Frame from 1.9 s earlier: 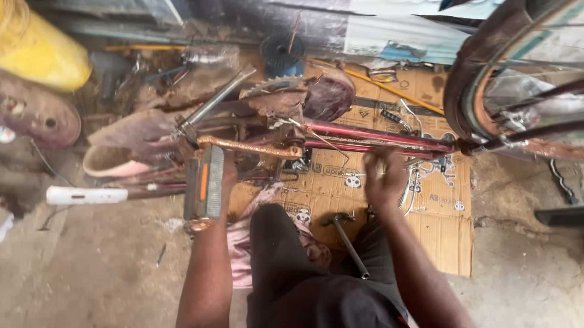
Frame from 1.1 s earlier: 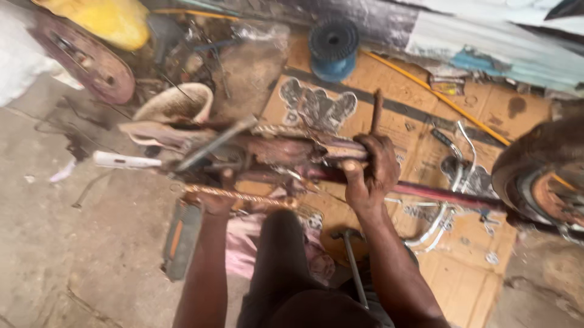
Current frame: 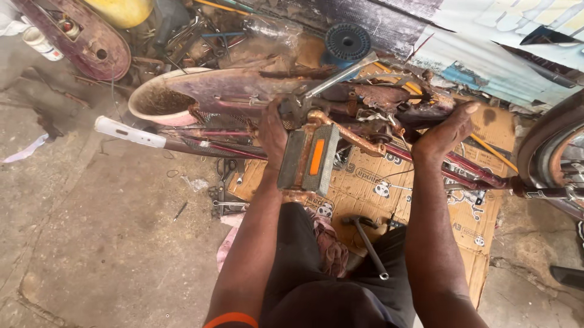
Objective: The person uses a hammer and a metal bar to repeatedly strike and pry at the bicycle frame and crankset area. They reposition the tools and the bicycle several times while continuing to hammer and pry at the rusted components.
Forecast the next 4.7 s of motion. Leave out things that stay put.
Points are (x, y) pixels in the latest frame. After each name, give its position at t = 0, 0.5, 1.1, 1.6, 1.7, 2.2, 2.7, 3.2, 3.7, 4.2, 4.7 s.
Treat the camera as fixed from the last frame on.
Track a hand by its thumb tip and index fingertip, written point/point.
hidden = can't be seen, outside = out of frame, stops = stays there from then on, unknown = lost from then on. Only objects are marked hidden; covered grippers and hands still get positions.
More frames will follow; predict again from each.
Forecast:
rusty maroon bicycle: (370, 128) (373, 124) (380, 121) (381, 120) (379, 119) (380, 125) (381, 125) (377, 126) (377, 124) (379, 125) (382, 124)
blue-handled pliers: (290, 109) (295, 99) (304, 95) (296, 97) (293, 97) (287, 100) (288, 109) (289, 108) stops
steel bar: (338, 77) (345, 65) (352, 63) (345, 69) (342, 69) (337, 74) (339, 82) (339, 81) (339, 82) (342, 80) (343, 80)
left hand: (309, 116)/(278, 91) (305, 105)/(278, 85) (302, 101)/(279, 81) (307, 106)/(282, 83) (309, 108)/(287, 83) (313, 112)/(283, 91) (313, 118)/(282, 97) (314, 119)/(276, 99) (313, 122)/(283, 100) (309, 124)/(280, 101) (306, 122)/(278, 96)
right hand: (490, 98)/(469, 100) (457, 90)/(444, 77) (492, 89)/(460, 79) (468, 83)/(443, 69) (468, 86)/(438, 79) (457, 95)/(438, 91) (455, 106)/(441, 99) (455, 100)/(441, 94) stops

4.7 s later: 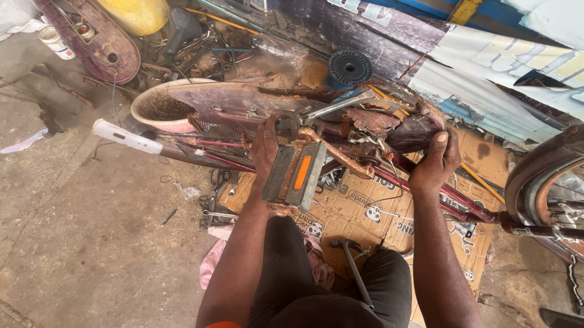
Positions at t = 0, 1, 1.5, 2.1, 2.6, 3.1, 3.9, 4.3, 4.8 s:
rusty maroon bicycle: (372, 150) (389, 159) outside stops
claw hammer with steel handle: (356, 272) (356, 272) (357, 272) (358, 272) (359, 273) (362, 270) (417, 283) (442, 261) (446, 263)
blue-handled pliers: (287, 126) (282, 125) (229, 146) (335, 116) (311, 206) (397, 205) (500, 195) (502, 98) (495, 102)
steel bar: (338, 106) (332, 105) (265, 111) hidden hidden hidden hidden hidden hidden
left hand: (299, 142)/(275, 115) (301, 133)/(279, 112) (272, 140)/(248, 122) (319, 146)/(326, 94) (302, 212)/(308, 168) (354, 169)/(396, 166) (438, 142)/(472, 117) (433, 130)/(455, 125) (437, 123)/(457, 111)
right hand: (445, 134)/(433, 126) (431, 139)/(428, 127) (356, 261)/(359, 261) (342, 265)/(349, 256) (346, 260)/(348, 250) (345, 255)/(348, 247) (402, 281)/(402, 252) (432, 253)/(432, 246) (443, 250)/(443, 240)

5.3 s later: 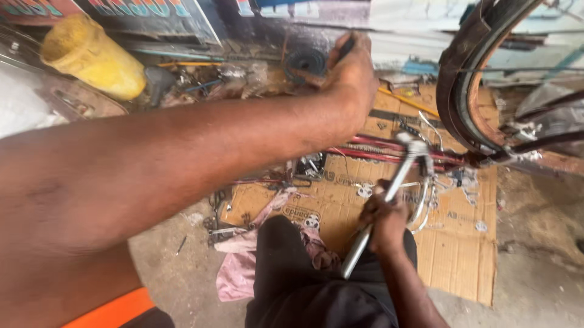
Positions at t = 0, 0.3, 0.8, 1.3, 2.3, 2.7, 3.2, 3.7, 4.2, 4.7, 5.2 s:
rusty maroon bicycle: (360, 148) (360, 148) (360, 148) (360, 148) (360, 148) (265, 120) (268, 135) (284, 131) (289, 132) (299, 140) (292, 147)
claw hammer with steel handle: (385, 200) (350, 208) (373, 195) (357, 224) (391, 162) (374, 112) (384, 112) (385, 111) (397, 123) (396, 142) (393, 277)
blue-handled pliers: (345, 50) (349, 62) (289, 91) (285, 85) (169, 137) (167, 114) (218, 110) (219, 109) (178, 135) (246, 172) (162, 199)
steel bar: hidden hidden hidden hidden (221, 68) (211, 57) (234, 67) (255, 76) (226, 83) (210, 127) (194, 172)
left hand: (323, 81)/(326, 70) (303, 84)/(328, 63) (245, 98)/(273, 56) (236, 94)/(265, 45) (231, 172)/(207, 150) (206, 146)/(139, 118) (226, 149)/(154, 123) (230, 153)/(175, 116) (208, 163)/(182, 137) (224, 204)/(191, 161) (157, 242)/(113, 203)
right hand: (374, 196)/(376, 189) (345, 198)/(341, 197) (357, 202)/(362, 197) (343, 229)/(344, 218) (372, 168)/(385, 164) (360, 119)/(369, 111) (370, 109)/(382, 105) (370, 110)/(384, 104) (382, 126)/(394, 124) (377, 140)/(389, 135) (362, 266)/(378, 258)

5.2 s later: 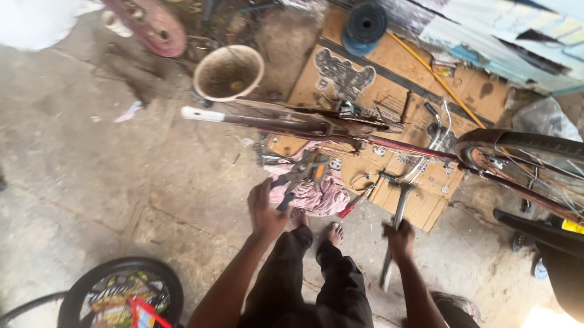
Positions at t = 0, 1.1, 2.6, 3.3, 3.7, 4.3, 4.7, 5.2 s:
claw hammer with steel handle: (396, 228) (177, 210) (191, 113) (281, 94) (280, 79) (289, 51) (298, 22) (304, 5)
blue-handled pliers: (294, 178) (135, 222) (42, 4) outside outside outside (431, 31) (398, 36)
steel bar: (312, 165) hidden hidden hidden outside (386, 22) (398, 49) (368, 26)
left hand: (290, 199)/(270, 178) (134, 252)/(134, 232) (43, 19)/(45, 21) outside outside outside outside (419, 14)/(422, 18)
right hand: (382, 220)/(390, 216) (159, 220)/(170, 208) (194, 97)/(195, 100) (290, 79)/(285, 84) (291, 58)/(286, 71) (323, 40)/(305, 56) (326, 15)/(310, 31) outside/(305, 13)

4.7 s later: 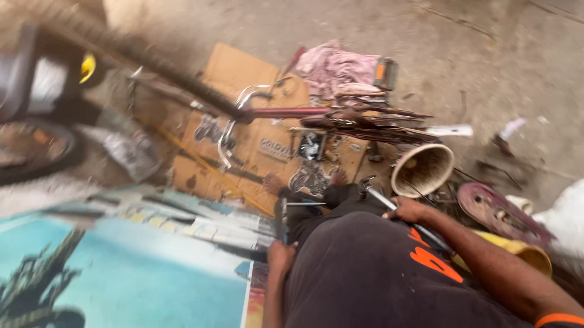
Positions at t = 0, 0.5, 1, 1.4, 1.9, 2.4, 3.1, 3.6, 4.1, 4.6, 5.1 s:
claw hammer with steel handle: (400, 211) (386, 230) (332, 175) (318, 165) (331, 162) (346, 167) (352, 162) stops
blue-handled pliers: (281, 220) (300, 216) (297, 158) (305, 152) (316, 144) (333, 148) (337, 145) (336, 141) (336, 144) (324, 146) (324, 151)
steel bar: (304, 204) (329, 218) hidden hidden hidden hidden hidden hidden hidden hidden (314, 181)
left hand: (298, 242)/(287, 248) (289, 234)/(284, 232) (293, 166)/(291, 162) (300, 169)/(303, 162) (309, 151)/(310, 148) (328, 156)/(327, 150) (324, 154)/(328, 143) (324, 147)/(329, 139) (327, 151)/(324, 143) (319, 160)/(317, 153) (337, 169)/(339, 160)
right hand: (378, 218)/(383, 208) (376, 235)/(381, 225) (320, 177)/(325, 168) (302, 171)/(303, 164) (322, 160)/(323, 155) (338, 163)/(341, 156) (343, 158)/(347, 156) (348, 160)/(350, 158) stops

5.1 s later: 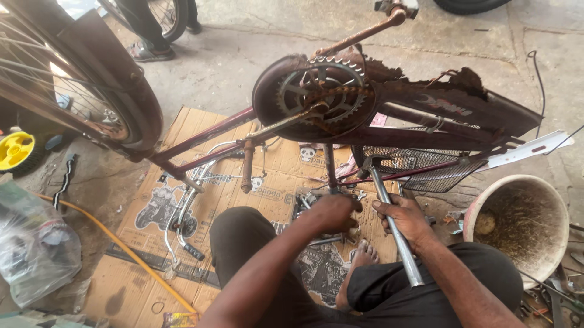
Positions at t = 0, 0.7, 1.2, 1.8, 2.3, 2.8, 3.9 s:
claw hammer with steel handle: (391, 215) (383, 212) (380, 211) (371, 219) (369, 219) (338, 133) (400, 186)
left hand: (359, 228)/(361, 213) (332, 95)/(309, 47) (314, 43)/(294, 46) (252, 38)/(264, 51) (274, 172)/(270, 168) (274, 174)/(278, 174) (269, 175)/(280, 176)
right hand: (375, 204)/(378, 206) (367, 202)/(371, 206) (365, 203)/(368, 203) (352, 213)/(357, 203) (359, 241)/(355, 230) (329, 146)/(322, 140) (442, 154)/(439, 154)

